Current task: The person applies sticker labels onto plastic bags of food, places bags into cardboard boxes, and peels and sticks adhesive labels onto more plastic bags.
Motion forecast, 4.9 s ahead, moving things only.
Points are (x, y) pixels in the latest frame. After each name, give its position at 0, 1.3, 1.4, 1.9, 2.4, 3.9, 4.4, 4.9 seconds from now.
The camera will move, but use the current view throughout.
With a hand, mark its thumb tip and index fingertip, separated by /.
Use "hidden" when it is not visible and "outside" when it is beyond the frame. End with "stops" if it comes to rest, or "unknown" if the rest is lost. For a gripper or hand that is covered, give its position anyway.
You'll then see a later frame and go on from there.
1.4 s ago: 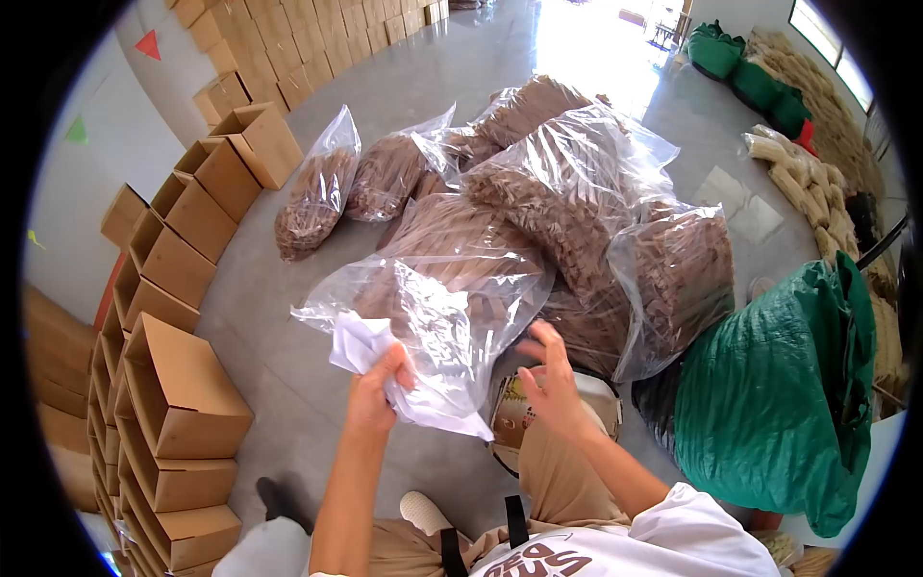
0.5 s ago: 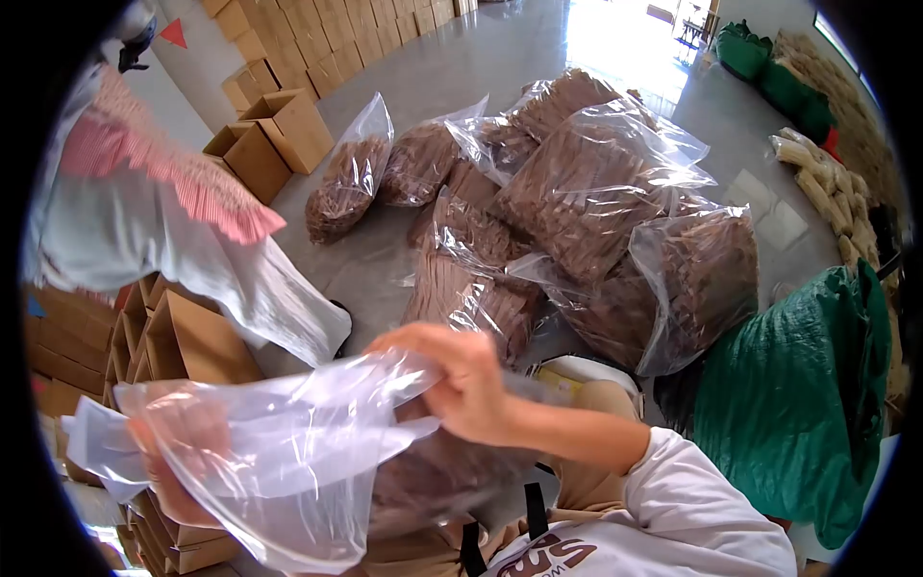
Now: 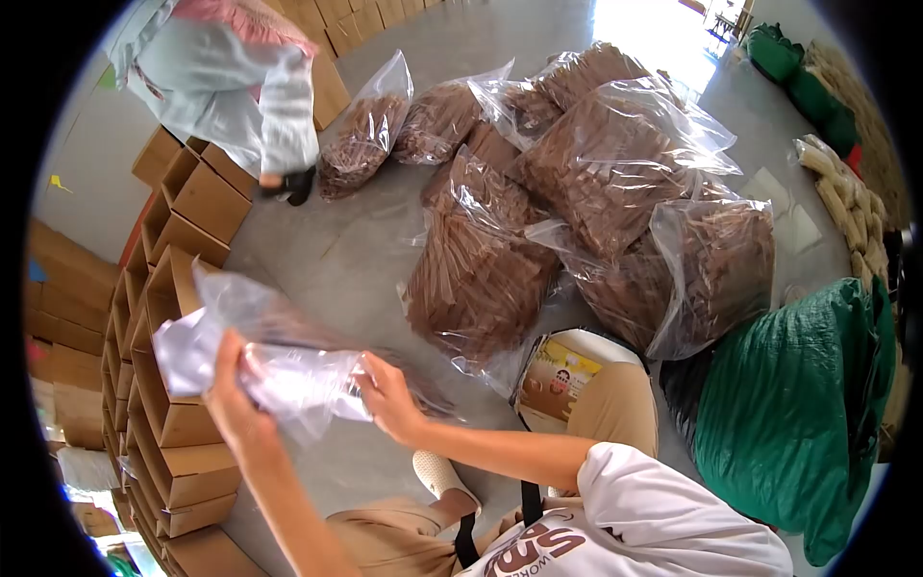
clear plastic bag of brown noodles: (317, 368) (421, 290) stops
crumpled bunch of white backing papers: (238, 364) (553, 416) (559, 423) (596, 409) (572, 406) stops
yellow and brown sticker label: (557, 382) (559, 390) (561, 387) (569, 377) (577, 353) (550, 315) (549, 311) (541, 310)
left hand: (233, 334)/(232, 327) (582, 407)/(571, 401) (590, 421)/(581, 404) (613, 420)/(604, 398) (583, 392)/(600, 378) (550, 318)/(552, 321) stops
right hand: (356, 378)/(354, 375) (589, 397)/(597, 386) (590, 387)/(596, 376) (600, 360)/(601, 360) (600, 350)/(597, 348) (558, 319)/(557, 320) (558, 319)/(566, 322) (555, 321)/(558, 323)

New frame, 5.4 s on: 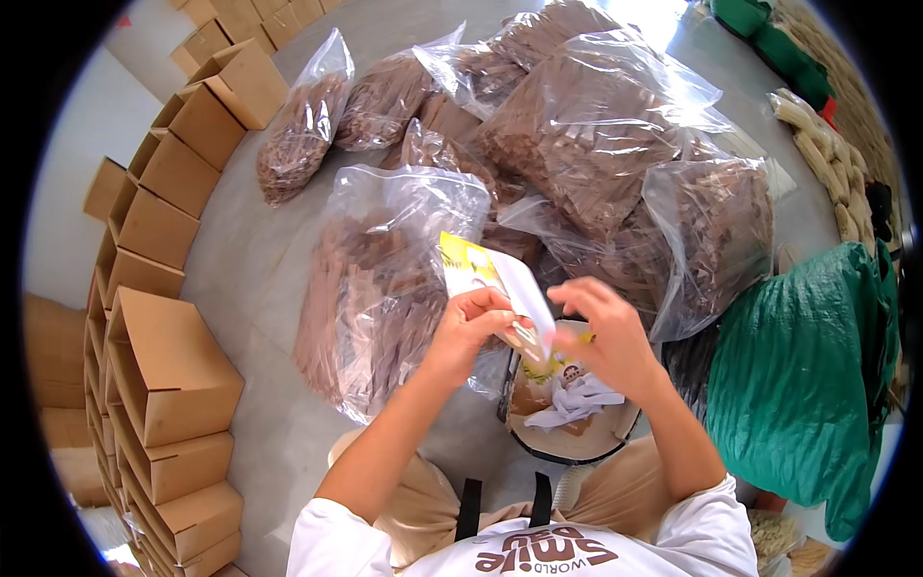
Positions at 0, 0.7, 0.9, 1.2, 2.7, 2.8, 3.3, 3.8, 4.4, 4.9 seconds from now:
yellow and brown sticker label: (490, 291) (375, 267) (336, 337) (348, 353) (360, 358) stops
white backing sheet: (522, 288) (316, 309) (281, 313) (293, 336) (410, 288) (493, 348) (570, 414) (560, 419) stops
yellow and brown sticker label: hidden hidden hidden hidden (563, 357) (562, 356) (582, 332) (541, 340) (533, 363) (523, 368)
left hand: (510, 315)/(512, 314) (331, 266)/(341, 255) (258, 302)/(255, 303) (249, 329)/(246, 338) (387, 343)/(412, 321) (490, 385)/(500, 376) (568, 396)/(561, 362) (542, 330)/(544, 335) (553, 354)/(561, 356) (557, 360)/(562, 359)
right hand: (574, 312)/(572, 292) (424, 312)/(425, 301) (376, 356)/(378, 353) (390, 367)/(397, 364) (613, 350)/(620, 347) (610, 346)/(617, 344) (624, 317)/(625, 308) (576, 350)/(564, 325) (564, 362)/(563, 354) (559, 372)/(575, 363)

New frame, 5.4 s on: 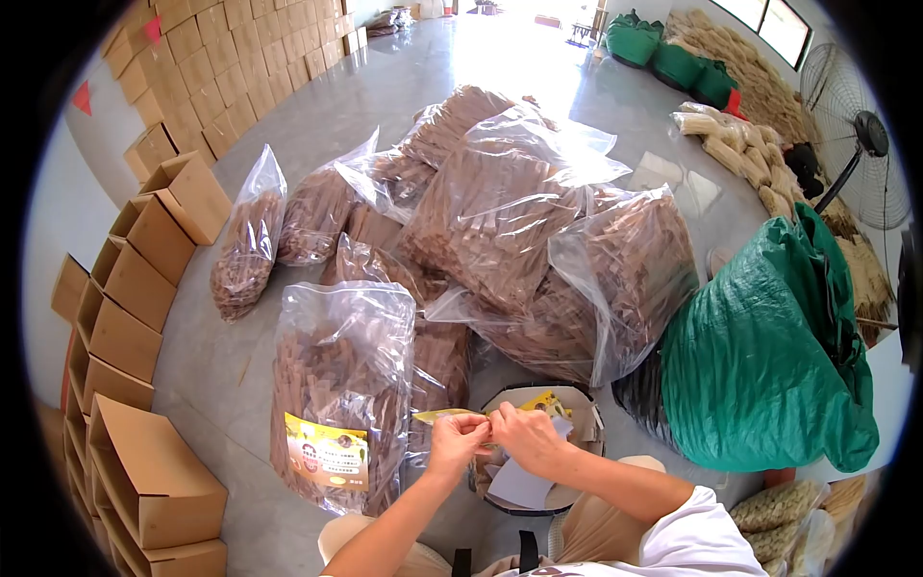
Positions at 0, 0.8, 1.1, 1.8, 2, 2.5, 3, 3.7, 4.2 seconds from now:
yellow and brown sticker label: (469, 426) (470, 414) (487, 393) (544, 421) (555, 429) (660, 249) (680, 265) (676, 254) (678, 254)
white backing sheet: hidden (494, 409) (490, 382) (454, 394) (433, 377) (387, 336) (349, 388) (332, 411) (339, 403)
left hand: (489, 422)/(492, 420) (487, 415)/(491, 416) (448, 407)/(451, 402) (438, 387)/(440, 366) (490, 410)/(491, 393) (370, 364)/(368, 358) (337, 405)/(333, 398) (322, 432)/(314, 424) (323, 426)/(319, 424)
right hand: (506, 432)/(507, 425) (507, 406)/(505, 408) (528, 369)/(527, 364) (539, 387)/(536, 383) (531, 399)/(536, 389) (679, 261)/(677, 268) (665, 285)/(671, 290) (662, 279)/(684, 275) (655, 242)/(683, 242)

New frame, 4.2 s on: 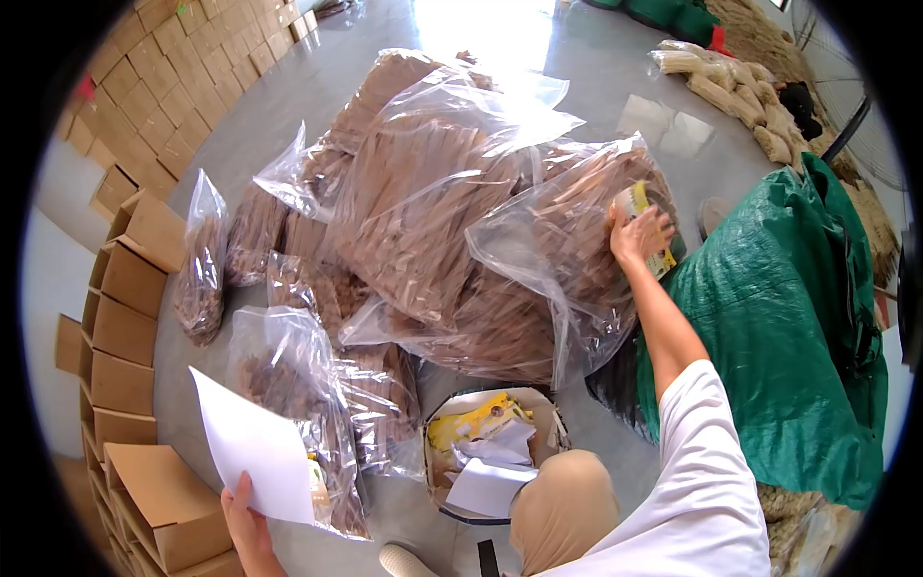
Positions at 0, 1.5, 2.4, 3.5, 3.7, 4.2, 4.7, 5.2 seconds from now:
white backing sheet: (255, 450) (369, 503) (371, 509) (401, 514) (405, 514) (400, 510) (360, 541) (367, 516)
yellow and brown sticker label: (469, 423) (461, 428) (336, 449) (354, 448) (360, 453) (349, 446) (349, 457) (322, 441)
white backing sheet: hidden hidden hidden hidden hidden hidden (418, 474) (370, 421)
left hand: (241, 475)/(243, 469) (377, 451)/(368, 463) (385, 458)/(390, 456) (412, 463)/(415, 462) (413, 461)/(417, 461) (406, 460)/(411, 459) (378, 508)/(383, 507) (375, 460)/(385, 452)
right hand: (620, 209)/(658, 206) (508, 413)/(511, 410) (410, 471)/(399, 453) (417, 465)/(419, 460) (414, 464)/(426, 459) (409, 462)/(418, 461) (450, 444)/(457, 447) (430, 458)/(428, 449)

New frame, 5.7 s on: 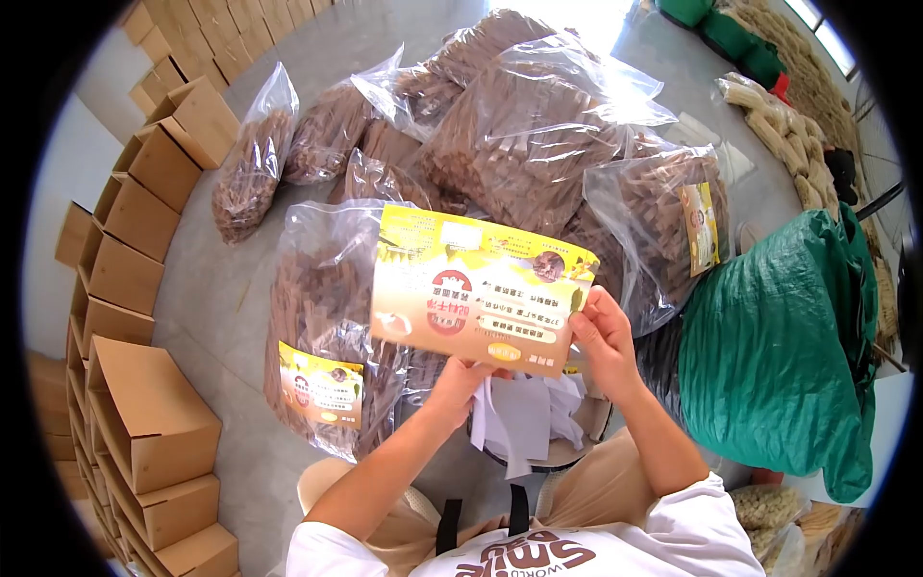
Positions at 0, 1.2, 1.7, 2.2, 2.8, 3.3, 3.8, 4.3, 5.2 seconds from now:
clear plastic bag of brown noodles: (335, 329) (335, 329) (335, 329) (335, 329) (335, 329) (309, 325) (272, 341) (301, 355) (301, 355)
white backing sheet: (493, 421) (425, 399) (411, 459) (394, 467) (391, 470) (408, 465) (402, 463) (384, 491) (497, 443)
yellow and brown sticker label: (480, 291) (525, 77) (522, 111) (526, 108) (518, 115) stops
white backing sheet: (512, 397) (368, 327) (289, 451) (280, 471) (301, 483) (318, 460) (321, 456) (340, 386) (532, 417)
yellow and brown sticker label: hidden (512, 358) (512, 358) (512, 358) (512, 358) (512, 358) (512, 358) (536, 331) (580, 277)
left hand: (501, 359)/(508, 348) (328, 360)/(328, 365) (295, 449)/(299, 446) (289, 463)/(293, 457) (288, 473)/(289, 464) (309, 479)/(304, 459) (320, 485)/(308, 469) (321, 431)/(326, 433) (526, 398)/(524, 392)
right hand: (573, 319)/(569, 314) (588, 84)/(589, 91) (560, 129)/(568, 136) (523, 112)/(558, 97) (456, 140)/(450, 131) (375, 331)/(344, 307) (270, 368)/(252, 350) (411, 386)/(407, 385) (626, 279)/(628, 275)

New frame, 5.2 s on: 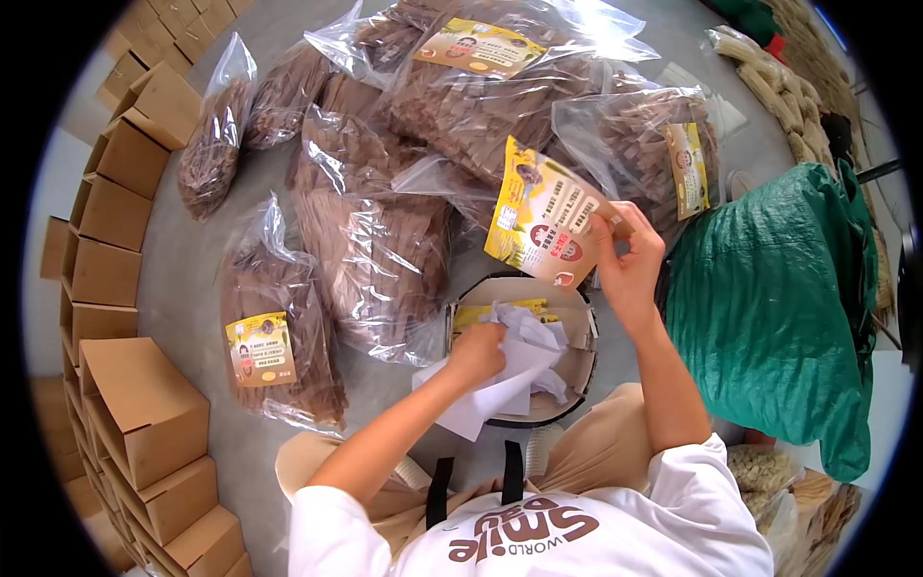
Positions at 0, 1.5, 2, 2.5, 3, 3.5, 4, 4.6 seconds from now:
white backing sheet: (505, 372) (472, 401) stops
yellow and brown sticker label: (548, 216) (452, 335) (458, 336) (465, 342) (453, 333) (472, 302) (415, 246) (469, 312)
left hand: (498, 352)/(496, 345) (440, 301)/(445, 308) (448, 311)/(455, 314) (462, 314)/(469, 315) (452, 313)/(459, 313) (444, 331)/(447, 328) (403, 293)/(409, 289) (413, 314)/(422, 279)
right hand: (598, 217)/(600, 213) (453, 318)/(445, 304) (460, 314)/(456, 309) (471, 320)/(480, 313) (463, 323)/(471, 317) (499, 279)/(496, 289) (475, 295)/(469, 280) (491, 275)/(487, 276)

